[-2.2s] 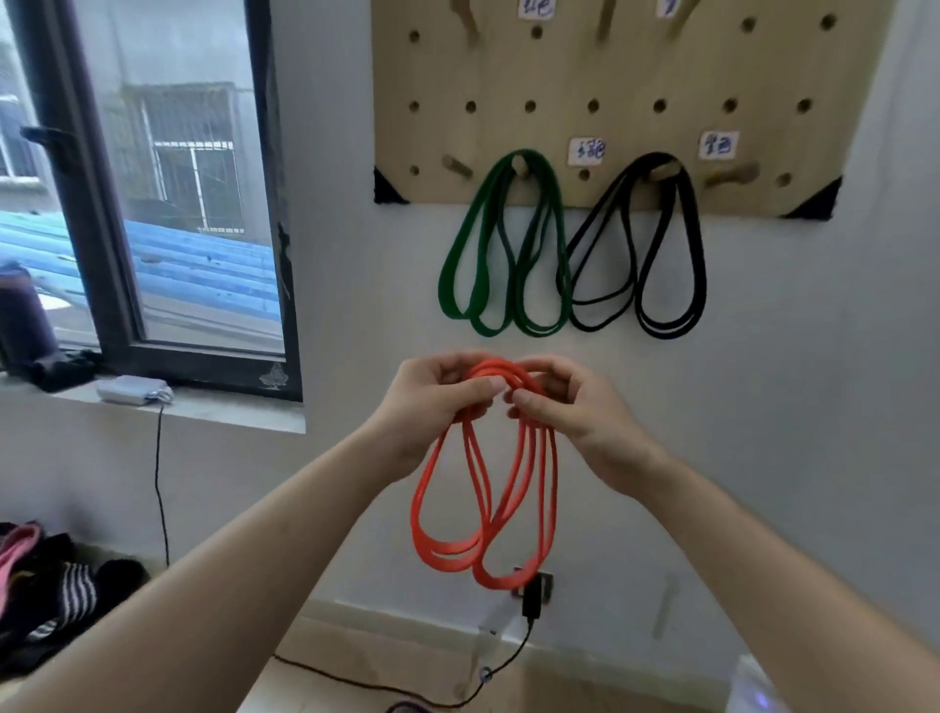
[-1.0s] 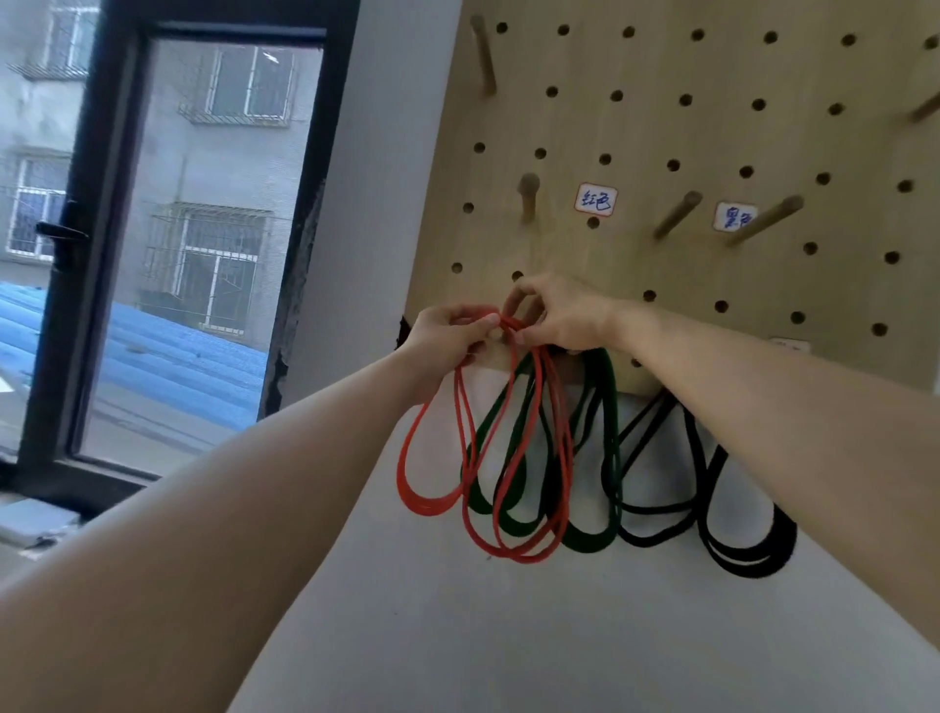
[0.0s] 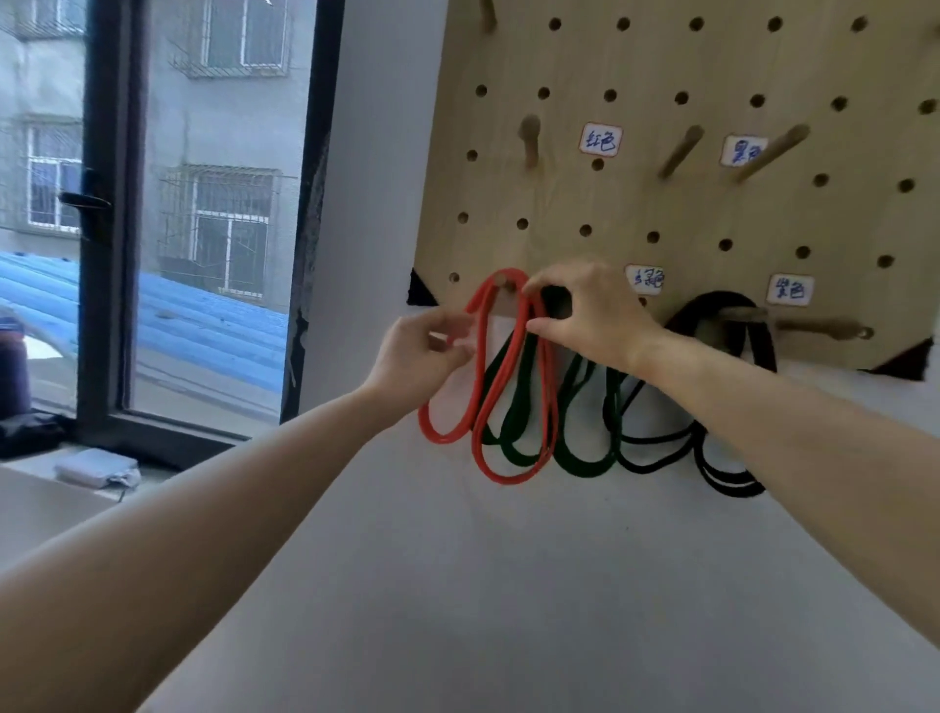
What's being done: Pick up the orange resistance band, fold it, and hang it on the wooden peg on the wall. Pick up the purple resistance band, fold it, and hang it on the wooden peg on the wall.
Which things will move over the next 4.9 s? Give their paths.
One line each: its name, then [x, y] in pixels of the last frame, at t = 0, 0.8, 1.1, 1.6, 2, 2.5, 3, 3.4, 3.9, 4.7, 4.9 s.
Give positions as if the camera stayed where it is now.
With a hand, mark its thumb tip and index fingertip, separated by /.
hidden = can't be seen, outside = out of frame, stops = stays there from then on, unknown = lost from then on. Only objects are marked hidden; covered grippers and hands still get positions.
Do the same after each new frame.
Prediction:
orange resistance band: [495, 379] hidden hidden hidden hidden hidden hidden hidden [582, 669] stops
left hand: [468, 349]/[478, 327] outside outside outside outside outside outside outside outside outside outside
right hand: [529, 329]/[527, 299] outside outside outside outside outside outside outside outside/[537, 702] outside/[688, 655] outside

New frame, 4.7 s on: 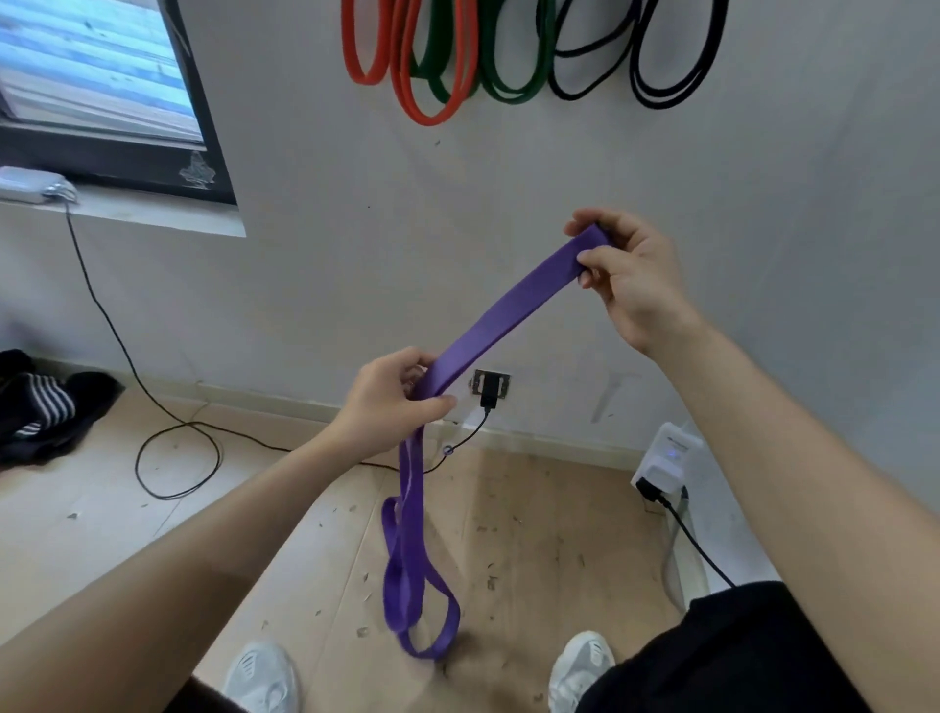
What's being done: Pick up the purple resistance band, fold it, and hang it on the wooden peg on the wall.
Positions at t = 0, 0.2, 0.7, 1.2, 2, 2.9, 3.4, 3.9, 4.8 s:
purple resistance band: [426, 419] [418, 424] [421, 423] [444, 440] [445, 405] [486, 376] [489, 396] [453, 451] [493, 450]
left hand: [454, 401]/[447, 379] [439, 397]/[431, 380] [462, 316]/[464, 310] [458, 392]/[458, 384] [442, 337]/[450, 326] [465, 386]/[459, 370] [441, 323]/[446, 313] [483, 352]/[488, 346] [470, 367]/[474, 342]
right hand: [586, 265]/[575, 225] [584, 317]/[582, 286] [494, 364]/[467, 307] [478, 326]/[471, 315] [521, 386]/[515, 373] [513, 278]/[512, 270] [559, 295]/[558, 292] [476, 378]/[463, 347] [484, 376]/[479, 349]

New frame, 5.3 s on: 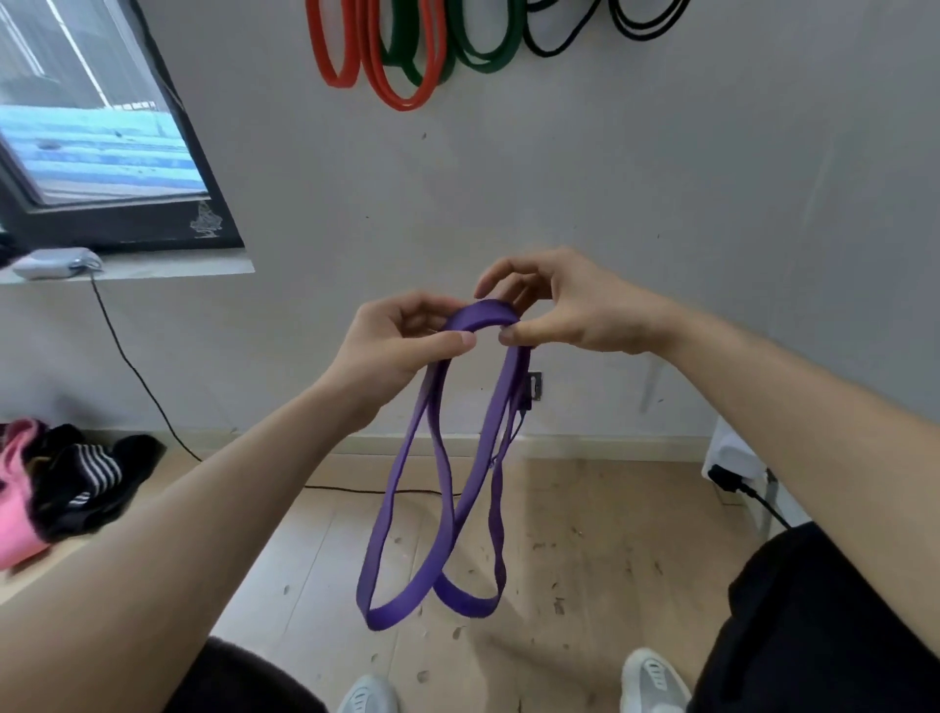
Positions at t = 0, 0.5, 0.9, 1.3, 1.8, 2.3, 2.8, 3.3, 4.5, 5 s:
purple resistance band: [452, 459] [521, 417] [550, 378] [532, 367] [472, 439] [514, 400] [528, 371] [566, 275] outside outside
left hand: [471, 341]/[468, 312] [557, 422]/[541, 388] [573, 433]/[562, 424] [521, 384]/[516, 372] [517, 379]/[517, 366] [507, 375]/[501, 352] [492, 321]/[489, 305] [576, 107]/[575, 124] outside outside
right hand: [501, 336]/[481, 300] [506, 294]/[491, 267] [622, 176]/[619, 155] [687, 250]/[679, 225] [528, 378]/[508, 322] [515, 347]/[499, 326] [567, 337]/[554, 316] [598, 182]/[590, 167] outside outside

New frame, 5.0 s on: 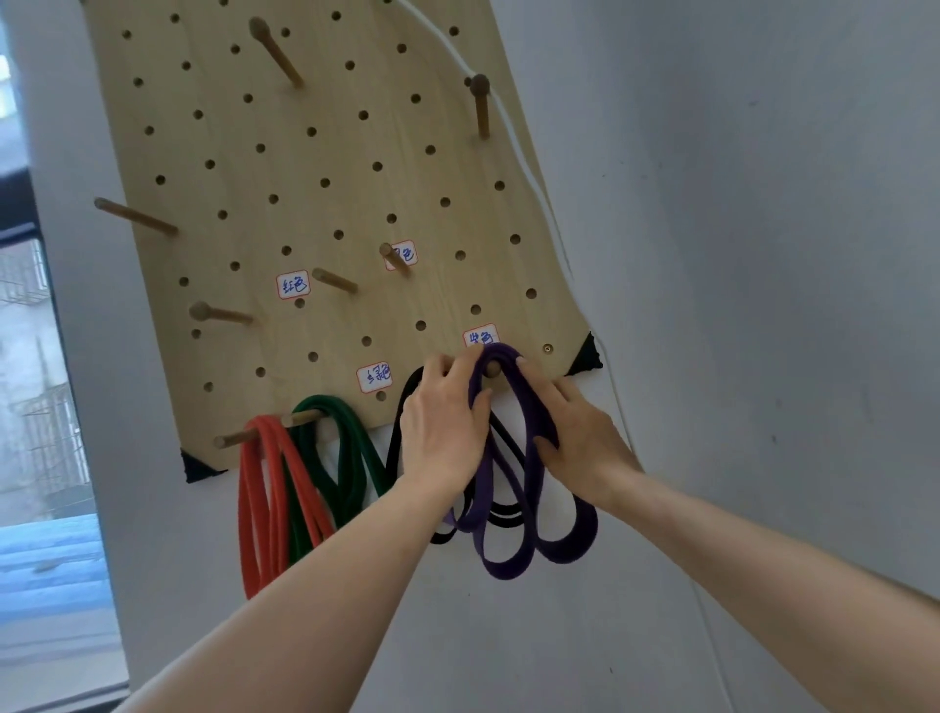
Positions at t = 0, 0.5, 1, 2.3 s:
left hand: [483, 383]/[478, 343] [488, 408]/[472, 372] [503, 443]/[479, 378] [386, 482]/[334, 422]
right hand: [538, 434]/[521, 355] [539, 375]/[521, 351] [534, 428]/[516, 370] [431, 487]/[445, 424]

